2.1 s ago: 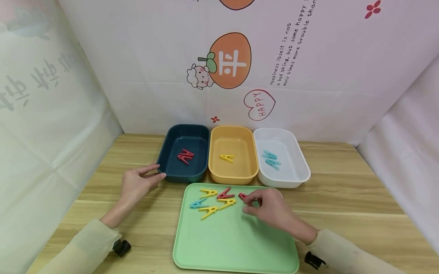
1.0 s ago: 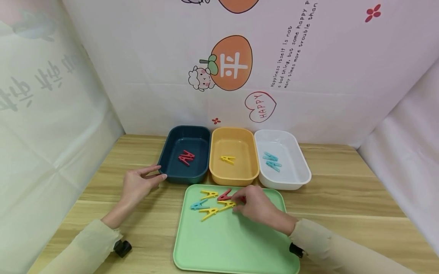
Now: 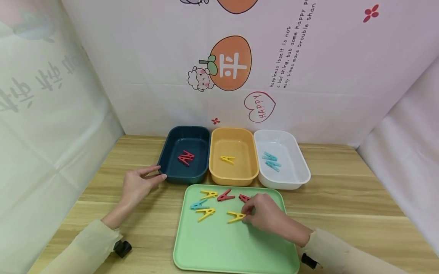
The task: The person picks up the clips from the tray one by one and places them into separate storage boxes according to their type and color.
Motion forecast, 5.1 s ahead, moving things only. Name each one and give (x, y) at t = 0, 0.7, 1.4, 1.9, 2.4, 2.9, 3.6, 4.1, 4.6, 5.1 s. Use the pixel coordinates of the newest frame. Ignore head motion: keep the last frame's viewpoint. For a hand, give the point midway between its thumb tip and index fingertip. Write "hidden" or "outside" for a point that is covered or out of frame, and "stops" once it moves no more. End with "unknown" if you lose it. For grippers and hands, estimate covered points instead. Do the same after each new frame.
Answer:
yellow plastic clip: (237, 217) (241, 217) (255, 220) (255, 220) (254, 220) (254, 213) (254, 194) (255, 177) (252, 163) (247, 152)
right hand: (246, 219) (249, 222) (262, 225) (262, 226) (260, 222) (260, 215) (262, 197) (263, 181) (260, 166) (256, 155)

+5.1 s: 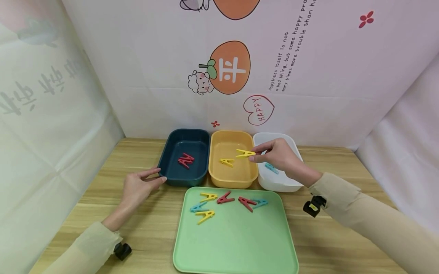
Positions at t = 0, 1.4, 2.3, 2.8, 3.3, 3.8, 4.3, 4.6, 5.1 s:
yellow plastic clip: (246, 154) (231, 146) (228, 148) (228, 156) stops
right hand: (255, 157) (237, 146) (234, 149) (235, 150) (240, 155) (253, 182) (262, 209) (268, 215) (270, 220)

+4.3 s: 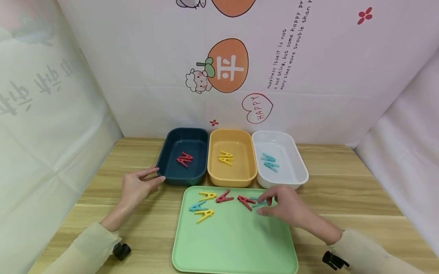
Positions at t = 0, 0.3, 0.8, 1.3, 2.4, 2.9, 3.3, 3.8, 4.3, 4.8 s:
red plastic clip: (245, 201) (245, 201) (245, 201) (245, 201) (245, 201) (243, 204) (241, 214) (244, 216) (246, 217) (248, 217)
right hand: (261, 208) (267, 214) (269, 219) (269, 217) (252, 208) (250, 212) (252, 218) (253, 222) (257, 222) (259, 223)

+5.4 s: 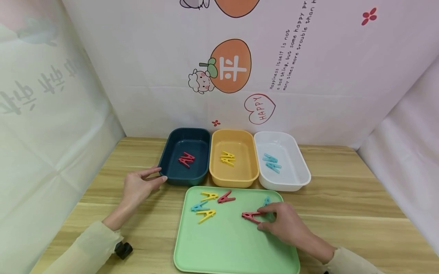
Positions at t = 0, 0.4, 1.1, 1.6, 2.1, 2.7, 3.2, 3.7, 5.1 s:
red plastic clip: (250, 216) (250, 213) (250, 205) (248, 193) (245, 179) (237, 166) (227, 159) (214, 152) (186, 147)
right hand: (261, 220) (261, 216) (261, 207) (260, 194) (258, 181) (249, 168) (238, 160) (225, 152) (194, 146)

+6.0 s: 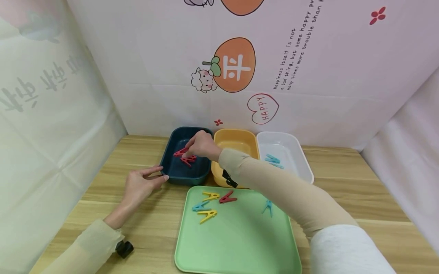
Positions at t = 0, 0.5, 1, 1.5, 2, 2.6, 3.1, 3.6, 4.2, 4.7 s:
red plastic clip: (181, 153) (180, 157) (183, 168) stops
right hand: (188, 152) (186, 157) (186, 157) (198, 162) (217, 191) (252, 205) (260, 212) (252, 207) (242, 199) (239, 202)

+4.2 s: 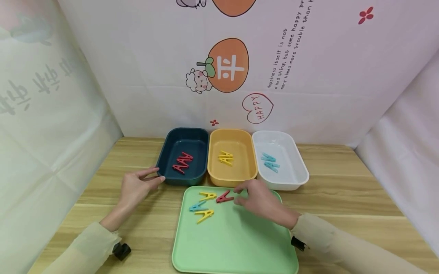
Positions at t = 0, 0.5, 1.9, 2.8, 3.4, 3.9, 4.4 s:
red plastic clip: (224, 198) (224, 198) (228, 204) (231, 206) (237, 209) stops
right hand: (238, 198) (235, 201) (238, 208) (241, 210) (247, 214) (249, 214) (249, 209)

